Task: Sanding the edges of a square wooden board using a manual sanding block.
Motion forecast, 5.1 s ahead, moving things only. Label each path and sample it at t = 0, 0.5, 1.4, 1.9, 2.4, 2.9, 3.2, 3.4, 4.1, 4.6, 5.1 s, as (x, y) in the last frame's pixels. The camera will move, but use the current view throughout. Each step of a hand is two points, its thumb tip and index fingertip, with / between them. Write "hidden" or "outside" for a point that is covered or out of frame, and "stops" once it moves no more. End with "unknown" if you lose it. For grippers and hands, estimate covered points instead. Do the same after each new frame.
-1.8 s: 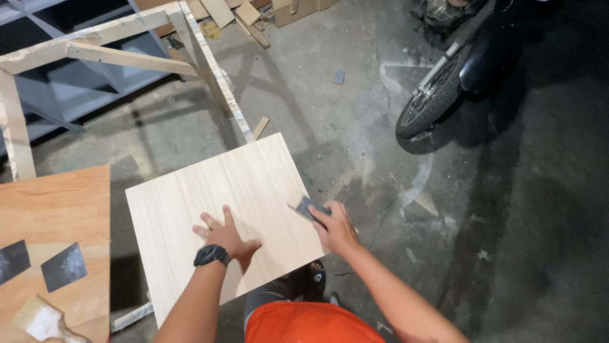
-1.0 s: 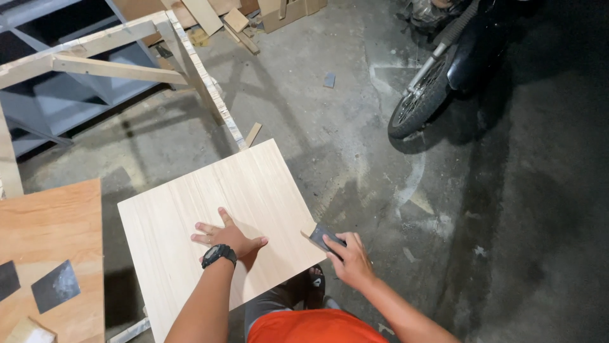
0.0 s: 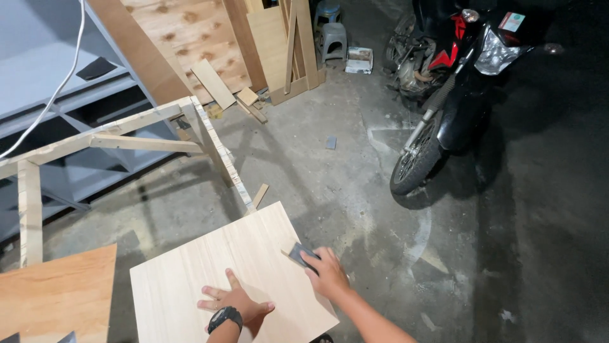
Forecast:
wooden sanding block with gray sandpaper: (309, 261) (304, 250) (330, 284) (307, 255) (300, 238) (314, 261) (310, 255) (344, 318) (339, 318) (343, 327) (321, 289)
left hand: (276, 306)/(225, 271) (277, 306)/(225, 272) (277, 306)/(226, 273) (275, 308)/(225, 272) (276, 307)/(225, 271) (274, 304)/(226, 271) (275, 304)/(226, 271) (275, 302)/(226, 271) (276, 309)/(226, 273) (275, 304)/(227, 272) (279, 307)/(244, 275)
right hand: (308, 270)/(302, 253) (302, 259)/(297, 243) (330, 292)/(323, 275) (307, 263)/(302, 247) (298, 245)/(293, 230) (311, 268)/(308, 256) (308, 264)/(304, 251) (342, 331)/(336, 315) (336, 329)/(331, 308) (339, 340)/(335, 322) (318, 299)/(314, 282)

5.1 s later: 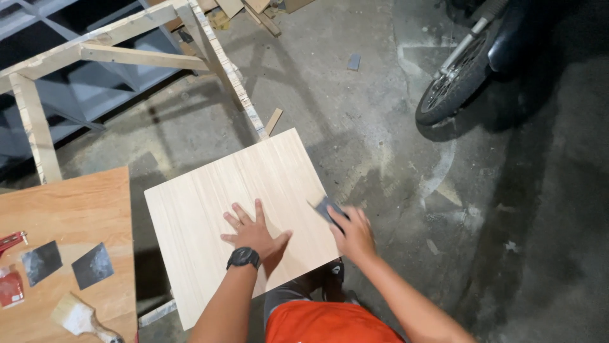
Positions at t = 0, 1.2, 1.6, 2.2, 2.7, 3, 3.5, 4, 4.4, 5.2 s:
wooden sanding block with gray sandpaper: (336, 217) (315, 170) (324, 181) (315, 160) (331, 189) (301, 142) (313, 166) (337, 177) (305, 153) (333, 177)
left hand: (293, 234)/(257, 202) (299, 235)/(258, 193) (298, 234)/(258, 192) (295, 233)/(256, 192) (293, 234)/(255, 192) (293, 236)/(255, 195) (304, 223)/(262, 194) (312, 212)/(261, 191) stops
right hand: (332, 227)/(329, 210) (312, 179)/(310, 166) (321, 190)/(319, 177) (310, 168)/(309, 155) (330, 199)/(325, 186) (298, 151)/(294, 138) (316, 176)/(306, 166) (344, 186)/(330, 178) (308, 162)/(297, 152) (340, 187)/(327, 178)

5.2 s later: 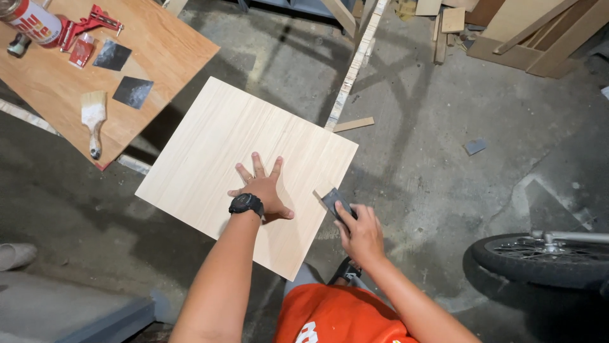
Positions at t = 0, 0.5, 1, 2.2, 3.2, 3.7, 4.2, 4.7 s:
wooden sanding block with gray sandpaper: (343, 211) (354, 176) (356, 152) (347, 178) (345, 163) (308, 263) (300, 287) (349, 153)
left hand: (295, 220)/(278, 160) (297, 220)/(279, 161) (296, 219)/(279, 160) (296, 220)/(280, 160) (297, 221)/(281, 163) (255, 226)/(252, 205) (252, 227)/(252, 206) (256, 221)/(254, 201)
right hand: (338, 224)/(337, 206) (348, 186)/(349, 170) (350, 164)/(354, 148) (344, 188)/(342, 173) (340, 179)/(341, 163) (313, 277)/(304, 259) (297, 303)/(296, 284) (343, 163)/(349, 148)

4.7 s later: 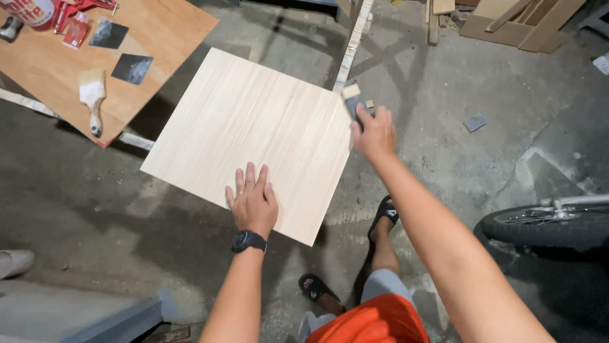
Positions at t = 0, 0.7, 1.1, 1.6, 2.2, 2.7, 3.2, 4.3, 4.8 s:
wooden sanding block with gray sandpaper: (360, 112) (322, 218) (335, 171) (332, 178) (360, 132) (364, 139) (320, 221) (317, 241) (376, 100)
left hand: (268, 187)/(265, 167) (267, 183)/(265, 165) (265, 184)/(265, 167) (259, 184)/(262, 165) (260, 186)/(263, 168) (260, 187)/(263, 167) (254, 183)/(262, 165) (254, 183)/(262, 166) (253, 189)/(259, 172)
right hand: (354, 124)/(358, 108) (322, 234)/(318, 215) (330, 185)/(332, 166) (324, 189)/(330, 173) (353, 143)/(359, 127) (353, 150)/(362, 133) (320, 235)/(316, 217) (314, 258)/(311, 240) (368, 111)/(375, 99)

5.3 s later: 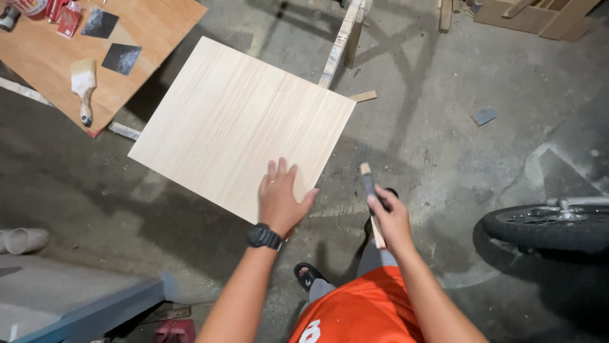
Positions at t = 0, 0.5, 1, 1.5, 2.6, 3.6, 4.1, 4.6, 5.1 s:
square pale wooden board: (245, 131) (241, 133) (238, 141) (238, 138) (236, 136) (227, 129) (227, 126) (231, 131) (229, 132)
wooden sanding block with gray sandpaper: (373, 202) (359, 230) (338, 243) (335, 244) (325, 241) (354, 216) (328, 210) (310, 203) (335, 171)
left hand: (318, 191)/(296, 168) (307, 203)/(293, 181) (290, 240)/(276, 215) (285, 241)/(275, 217) (257, 221)/(250, 206) (195, 169)/(209, 149) (190, 162)/(202, 143) (197, 173)/(210, 156) (193, 172)/(208, 154)
right hand: (368, 196)/(375, 186) (354, 229)/(361, 213) (332, 243)/(338, 223) (329, 245)/(335, 225) (319, 242)/(326, 222) (348, 220)/(359, 198) (325, 213)/(335, 189) (301, 213)/(316, 188) (329, 180)/(340, 156)

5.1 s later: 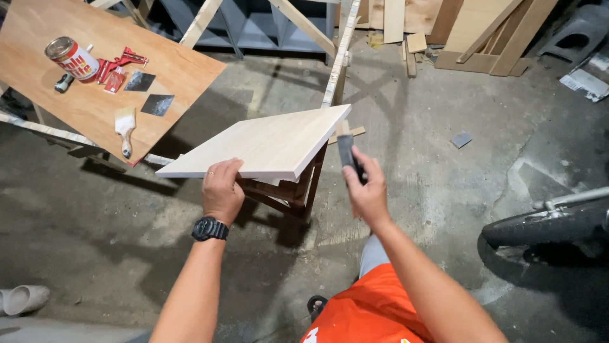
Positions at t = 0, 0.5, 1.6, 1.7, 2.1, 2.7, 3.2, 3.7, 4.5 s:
square pale wooden board: (259, 144) (245, 122) (266, 119) (274, 137) (273, 155) (272, 168) (270, 155) (272, 163) (273, 164)
wooden sanding block with gray sandpaper: (349, 162) (323, 82) (368, 136) (369, 154) (355, 184) (352, 183) (350, 186) (348, 187) (353, 176)
left hand: (229, 180)/(242, 162) (210, 140)/(223, 124) (295, 54)/(298, 55) (304, 76)/(307, 76) (307, 104)/(313, 104) (306, 117)/(307, 111) (322, 148)/(319, 130) stops
right hand: (345, 170)/(351, 150) (324, 90)/(324, 68) (372, 128)/(376, 125) (372, 147)/(378, 144) (357, 173)/(364, 173) (352, 177)/(359, 176) (351, 178)/(354, 177) (349, 182)/(355, 177) (352, 169)/(358, 166)

